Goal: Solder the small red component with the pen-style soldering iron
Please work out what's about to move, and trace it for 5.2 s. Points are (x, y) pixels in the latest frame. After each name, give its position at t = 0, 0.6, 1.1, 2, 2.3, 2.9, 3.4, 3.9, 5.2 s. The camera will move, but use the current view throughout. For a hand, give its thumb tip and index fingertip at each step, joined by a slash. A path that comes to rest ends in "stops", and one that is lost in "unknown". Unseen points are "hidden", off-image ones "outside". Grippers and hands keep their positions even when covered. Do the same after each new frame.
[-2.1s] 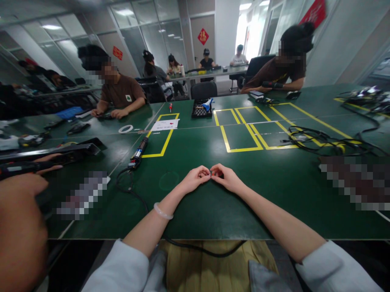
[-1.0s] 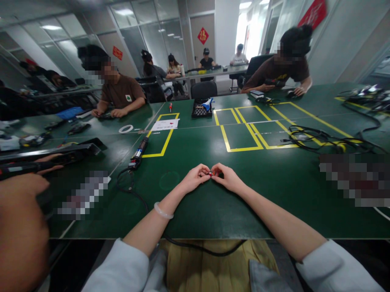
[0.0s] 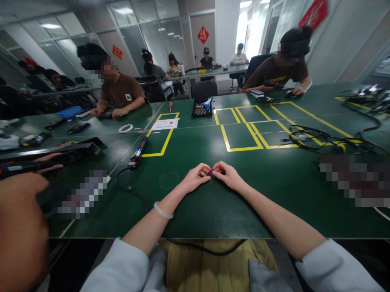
black pen-style corded soldering iron: (139, 152) (139, 152) (139, 152) (140, 152) (152, 153) (194, 155) (212, 158) (214, 158) (150, 150)
left hand: (212, 178)/(211, 171) (211, 175)/(210, 172) (211, 175)/(211, 173) (139, 167)/(136, 159) unknown

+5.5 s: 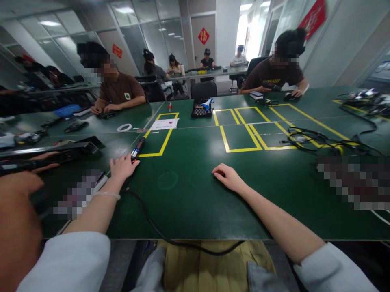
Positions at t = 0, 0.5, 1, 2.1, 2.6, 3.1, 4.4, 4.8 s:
black pen-style corded soldering iron: (138, 150) (136, 151) (136, 151) (136, 151) (136, 151) (135, 152) (202, 158) (203, 159)
left hand: (139, 161)/(131, 158) (148, 154)/(145, 155) (210, 174)/(213, 164) (210, 178)/(208, 174) (177, 159)/(178, 155) (139, 167)/(134, 158) (202, 178)/(200, 163) (202, 178)/(202, 163)
right hand: (216, 174)/(213, 175) (215, 175)/(212, 175) (210, 180)/(208, 172) (210, 178)/(210, 174) (212, 178)/(211, 175) (210, 178)/(210, 175) (208, 175)/(208, 174) (208, 174)/(205, 174)

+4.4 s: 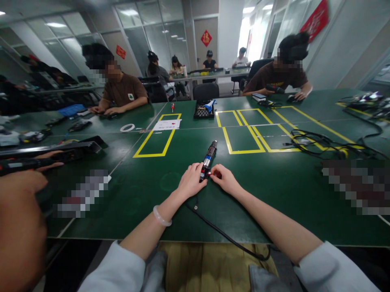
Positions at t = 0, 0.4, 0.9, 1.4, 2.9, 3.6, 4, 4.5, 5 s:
black pen-style corded soldering iron: (208, 160) (209, 160) (210, 156) (175, 152) (140, 154) stops
left hand: (205, 179)/(204, 164) (206, 180)/(205, 164) (209, 174)/(204, 160) (175, 167)/(169, 157) (213, 175)/(215, 167) (211, 179)/(209, 175) (211, 179)/(208, 175) (197, 165)/(200, 164) (148, 164)/(139, 154)

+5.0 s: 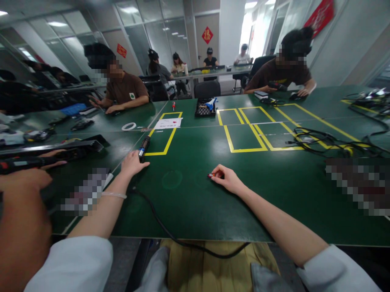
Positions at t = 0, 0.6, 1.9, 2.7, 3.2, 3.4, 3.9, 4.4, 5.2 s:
black pen-style corded soldering iron: (143, 150) (150, 153) (210, 160) (211, 156) (168, 150) (152, 147) (141, 147) stops
small red component: (210, 175) (210, 174) (211, 174) (208, 172) hidden hidden hidden (195, 162) (213, 173)
left hand: (149, 162)/(140, 153) (157, 165)/(150, 159) (210, 180)/(208, 163) (210, 174)/(206, 160) (169, 162)/(162, 154) (153, 159)/(145, 154) (142, 160)/(133, 156) (197, 156)/(198, 157) (213, 173)/(213, 175)

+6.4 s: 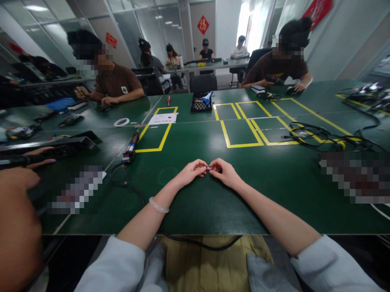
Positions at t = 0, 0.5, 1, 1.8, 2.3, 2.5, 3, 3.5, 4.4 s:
black pen-style corded soldering iron: (132, 147) (132, 147) (137, 147) (206, 156) (209, 157) (210, 157) (210, 154) (167, 146) (138, 141)
left hand: (207, 169)/(208, 167) (150, 154)/(139, 146) (146, 160)/(137, 155) (205, 176)/(204, 160) (209, 178)/(206, 161) (212, 176)/(207, 160) (209, 173)/(205, 157) (167, 159)/(161, 150) (147, 151)/(145, 151)

